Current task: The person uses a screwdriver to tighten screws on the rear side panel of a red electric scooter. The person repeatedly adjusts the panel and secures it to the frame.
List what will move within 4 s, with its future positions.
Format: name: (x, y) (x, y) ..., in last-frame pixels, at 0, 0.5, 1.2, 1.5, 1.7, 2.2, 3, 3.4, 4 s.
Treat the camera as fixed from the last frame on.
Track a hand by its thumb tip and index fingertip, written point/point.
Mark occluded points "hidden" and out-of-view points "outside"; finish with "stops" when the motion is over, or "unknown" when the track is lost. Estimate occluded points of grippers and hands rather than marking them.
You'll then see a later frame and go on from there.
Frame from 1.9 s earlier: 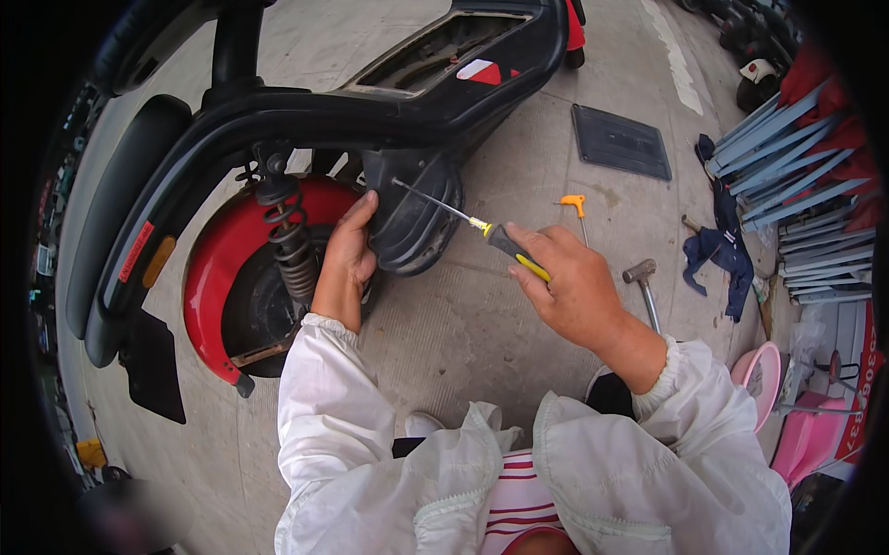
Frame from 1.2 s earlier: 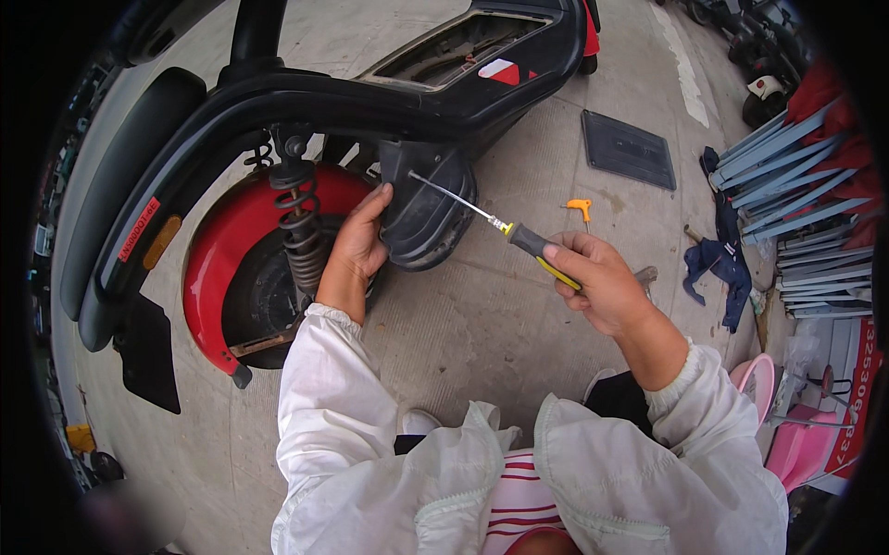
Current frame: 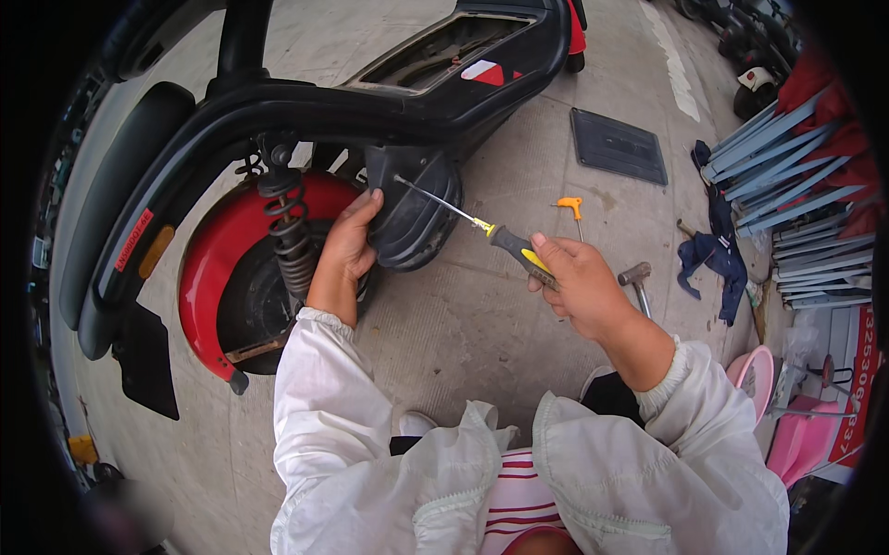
screwdriver with gray and yellow handle: (495, 233) (495, 234) (498, 233) (494, 236) (496, 235) (520, 227) (538, 226) (540, 223) (544, 232)
black plastic scooter side panel: (414, 208) (414, 208) (413, 207) (411, 208) (416, 205) (420, 202) (394, 224) (443, 214) (415, 222)
left hand: (379, 189)/(394, 184) (375, 191)/(390, 184) (371, 184)/(391, 186) (370, 186)/(384, 192) (373, 197)/(380, 205) (371, 223)/(415, 246) (409, 249)/(375, 228) (406, 149)/(402, 149) (422, 161)/(404, 144)
right hand: (528, 250)/(527, 256) (522, 251)/(521, 253) (520, 263)/(530, 236) (515, 269)/(526, 247) (515, 267)/(527, 248) (541, 255)/(544, 246) (550, 255)/(555, 252) (549, 252)/(555, 245) (548, 259)/(554, 248)

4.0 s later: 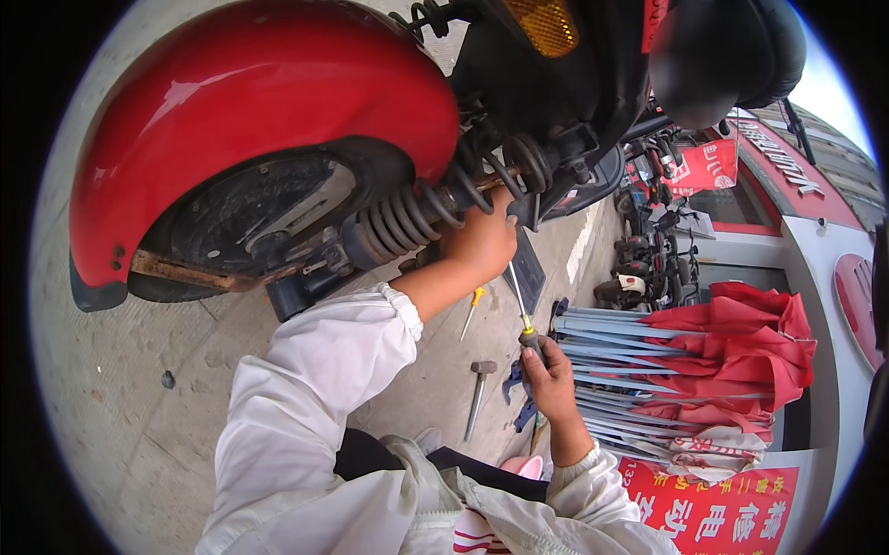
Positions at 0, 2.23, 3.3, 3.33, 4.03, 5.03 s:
screwdriver with gray and yellow handle: (528, 330) (523, 320) (520, 315) (521, 314) (522, 311) (532, 316)
black plastic scooter side panel: (447, 250) (484, 253) (424, 220) (424, 218) (411, 200) (408, 200)
left hand: (513, 222)/(508, 192) (519, 211)/(488, 167) (437, 173)/(388, 189) (435, 175)/(384, 192) (385, 199)/(378, 210) (388, 201)/(372, 209)
right hand: (525, 351)/(523, 343) (528, 343)/(524, 334) (526, 346)/(509, 345) (527, 345)/(511, 344) (521, 340)/(509, 332) (542, 330)/(516, 326)

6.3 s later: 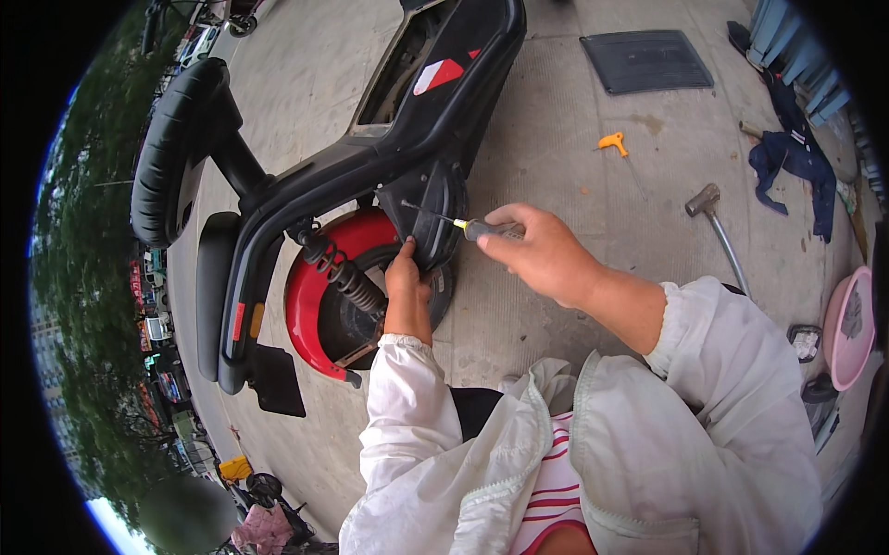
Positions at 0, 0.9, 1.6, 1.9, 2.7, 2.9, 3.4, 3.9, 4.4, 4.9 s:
screwdriver with gray and yellow handle: (469, 228) (459, 222) (450, 225) (446, 234) (496, 245) (546, 288) (526, 227) stops
left hand: (408, 237)/(418, 237) (409, 235)/(416, 238) (397, 204)/(394, 207) (402, 204)/(396, 205) (404, 201)/(398, 207) (408, 197)/(402, 213) (385, 210)/(391, 224) (383, 217)/(382, 230) (386, 217)/(387, 226) (402, 221)/(403, 234)
right hand: (488, 236)/(495, 232) (488, 230)/(499, 203) (491, 237)/(499, 202) (495, 244)/(494, 209) (568, 191)/(579, 203) (569, 245)/(584, 242) (436, 232)/(437, 230) (429, 238)/(418, 230) (434, 239)/(421, 236) (442, 209)/(423, 218)

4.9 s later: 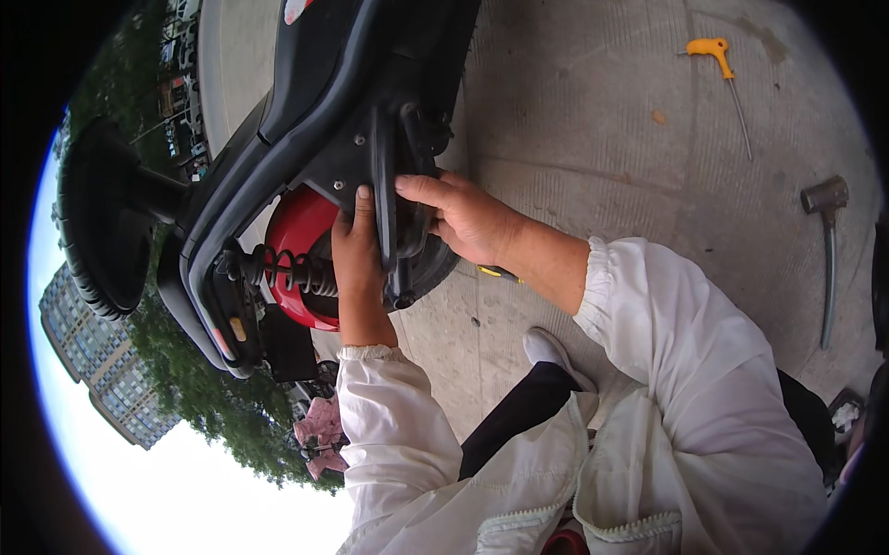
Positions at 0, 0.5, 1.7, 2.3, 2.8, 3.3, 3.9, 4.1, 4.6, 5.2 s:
black plastic scooter side panel: (378, 169) (379, 169) (351, 187) (383, 163) (412, 156) (410, 162) (414, 200) (424, 189) (424, 185) (419, 178)
left hand: (361, 187)/(376, 190) (357, 188)/(377, 185) (336, 212)/(354, 195) (364, 176)/(373, 174) (387, 161)/(392, 159) (412, 153)/(404, 133) (370, 161)/(389, 132) (385, 141)/(401, 112) (369, 139)/(388, 105) (402, 123)/(417, 101)
right hand: (400, 181)/(379, 191) (382, 177)/(371, 187) (411, 240)/(393, 229) (382, 231)/(424, 205) (410, 202)/(441, 194) (400, 178)/(386, 141) (346, 162)/(344, 157) (343, 164)/(348, 159) (343, 157)/(350, 145) (340, 175)/(318, 169)

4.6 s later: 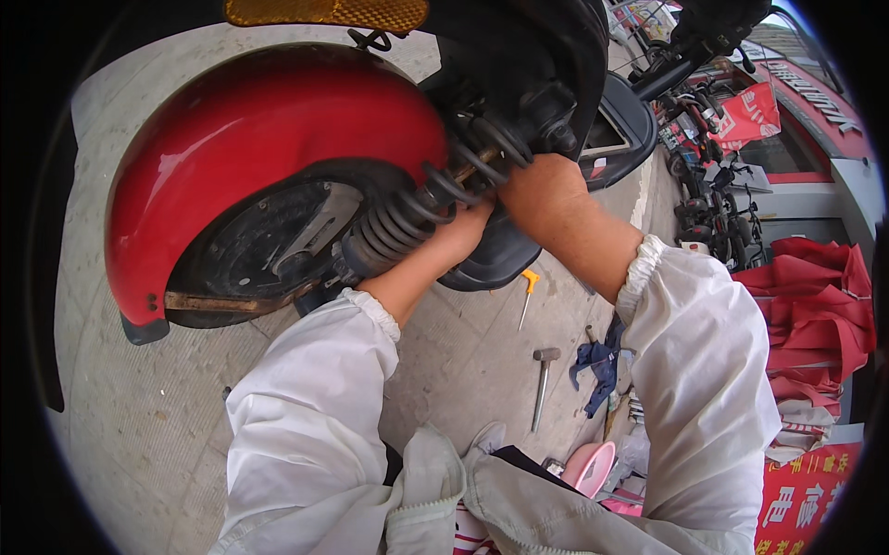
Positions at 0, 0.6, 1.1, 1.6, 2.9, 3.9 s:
black plastic scooter side panel: (497, 250) (496, 243) (495, 242) (502, 241) (476, 222) (464, 215)
left hand: (491, 188)/(486, 179) (488, 200)/(488, 196) (484, 206)/(482, 198) (492, 224)/(483, 193) (482, 191)/(464, 177) (473, 184)/(446, 172)
right hand: (522, 197)/(517, 193) (539, 213)/(529, 187) (545, 222)/(532, 198) (543, 213)/(527, 185) (495, 243)/(471, 240) (475, 239)/(462, 243)

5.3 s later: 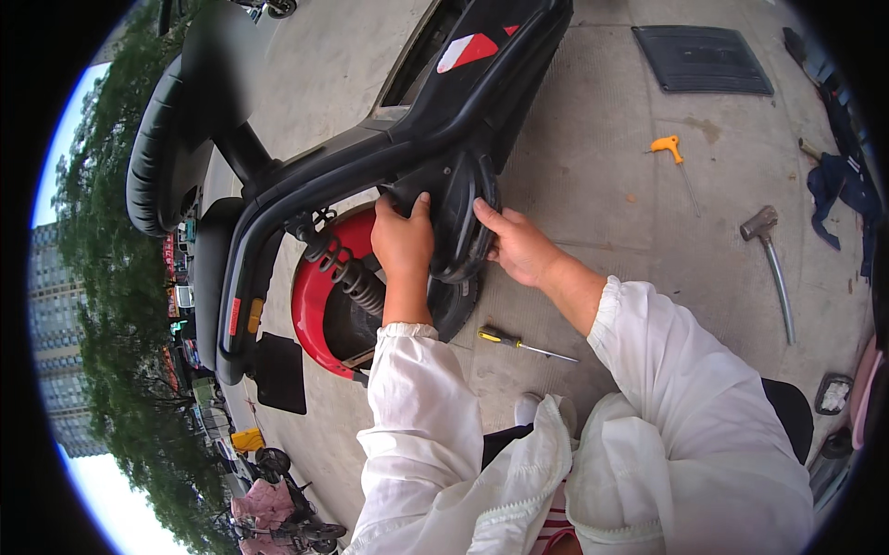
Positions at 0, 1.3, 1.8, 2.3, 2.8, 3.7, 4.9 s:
screwdriver with gray and yellow handle: (520, 344) (520, 344) (540, 327) (586, 315) (496, 239) (466, 268) (470, 253)
black plastic scooter side panel: (451, 211) (461, 208) (468, 204) (471, 204) (469, 210) hidden (461, 210)
left hand: (425, 196)/(395, 202) (434, 192)/(429, 189) (442, 186)/(437, 183) stops
right hand: (476, 203)/(463, 221) (566, 359)/(546, 351) (557, 348)/(559, 339) (605, 298)/(602, 292) (566, 280)/(549, 224) (540, 305)/(515, 250) (537, 263)/(543, 257)

